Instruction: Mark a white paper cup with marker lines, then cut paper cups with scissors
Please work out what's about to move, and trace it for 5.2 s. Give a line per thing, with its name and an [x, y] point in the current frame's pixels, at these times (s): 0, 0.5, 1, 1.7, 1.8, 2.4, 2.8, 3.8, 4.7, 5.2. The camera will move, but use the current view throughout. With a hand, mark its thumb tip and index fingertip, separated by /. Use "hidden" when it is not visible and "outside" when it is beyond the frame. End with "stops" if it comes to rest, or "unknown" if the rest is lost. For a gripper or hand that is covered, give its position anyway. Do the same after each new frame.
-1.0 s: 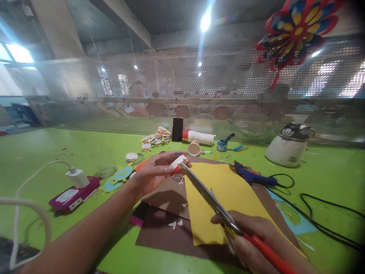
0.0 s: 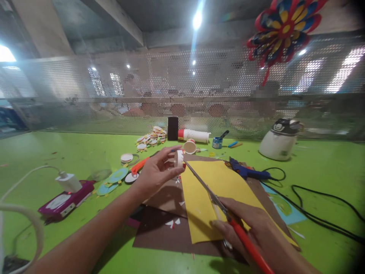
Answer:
red and white cut paper cup base: [180, 160] [180, 162] [181, 164] [181, 164] [182, 164] [182, 161] [181, 162] [173, 154] [176, 157] [177, 159]
large scissors with red and yellow handles: [224, 210] [219, 198] [222, 200] [223, 202] [223, 203] [228, 200] [231, 201] [229, 198] [225, 197] [224, 198]
left hand: [184, 169]/[182, 147] [186, 174]/[183, 152] [188, 177]/[185, 153] [189, 177]/[185, 152] [190, 177]/[186, 152] [186, 173]/[187, 150] [185, 173]/[186, 154] [178, 159]/[174, 146] [182, 165]/[177, 148] [182, 167]/[179, 149]
right hand: [214, 219]/[212, 219] [218, 210]/[217, 196] [220, 217]/[218, 198] [226, 214]/[219, 197] [228, 215]/[219, 197] [243, 215]/[224, 197] [247, 214]/[225, 196] [242, 213]/[227, 195] [242, 213]/[224, 196] [241, 211]/[223, 197]

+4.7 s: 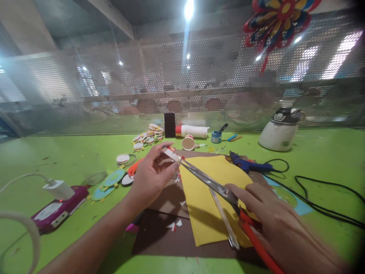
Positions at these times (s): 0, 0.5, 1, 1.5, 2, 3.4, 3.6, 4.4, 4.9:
red and white cut paper cup base: [173, 155] [174, 157] [177, 159] [178, 158] [179, 160] [179, 159] [180, 160] stops
left hand: [180, 163]/[173, 145] [181, 165]/[176, 146] [184, 168]/[180, 149] [186, 167]/[180, 148] [190, 167]/[186, 152] [188, 168]/[185, 148] [189, 169]/[187, 149] [189, 172]/[186, 149] [188, 172]/[185, 149]
right hand: [247, 211]/[227, 193] [246, 209]/[226, 195] [246, 212]/[225, 196] [250, 212]/[226, 194] [245, 212]/[227, 193] [242, 213]/[226, 195] [244, 214]/[226, 194] [241, 216]/[227, 197] [248, 214]/[226, 194]

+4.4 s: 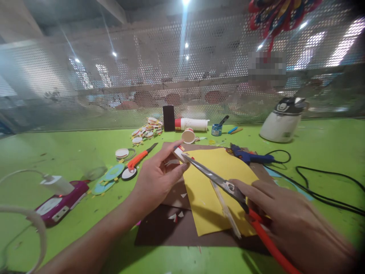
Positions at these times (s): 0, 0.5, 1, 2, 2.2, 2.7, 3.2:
large scissors with red and yellow handles: [234, 191] [234, 190] [235, 191] [243, 175] [241, 180] [237, 196] [238, 193]
left hand: [190, 165]/[186, 141] [189, 165]/[185, 141] [190, 166]/[186, 142] [190, 163]/[182, 149] [190, 163]/[183, 147] [183, 155]/[168, 149] [175, 148]/[169, 149]
right hand: [243, 207]/[229, 189] [250, 205]/[228, 186] [247, 205]/[229, 185] [254, 188]/[237, 178] [253, 191]/[232, 182] [242, 204]/[224, 192] [248, 200]/[226, 188]

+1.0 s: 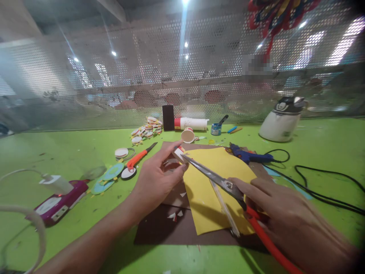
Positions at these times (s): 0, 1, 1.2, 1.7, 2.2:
large scissors with red and yellow handles: [234, 190] [242, 174] [240, 179] [236, 195] [237, 192]
left hand: [189, 165]/[186, 141] [189, 162]/[181, 148] [189, 163]/[182, 146] [182, 154]/[167, 149] [174, 147]/[168, 148]
right hand: [246, 204]/[228, 184] [253, 187]/[236, 177] [252, 190]/[231, 181] [241, 203]/[223, 191] [246, 199]/[225, 187]

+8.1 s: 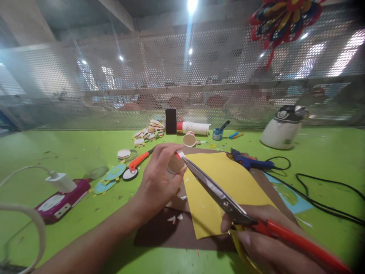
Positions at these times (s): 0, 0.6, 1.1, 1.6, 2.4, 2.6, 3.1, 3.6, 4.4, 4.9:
red and white cut paper cup base: [176, 162] [176, 159] [205, 196] [209, 202] [209, 200] [208, 200] [209, 200] [209, 200] [209, 201] [207, 194]
left hand: [179, 167]/[186, 149] [183, 169]/[182, 148] [215, 213]/[215, 182] [218, 220]/[217, 194] [222, 217]/[213, 190] [222, 217]/[213, 190] [218, 216]/[212, 191] [216, 216]/[212, 189] [221, 220]/[215, 192] [224, 211]/[213, 191]

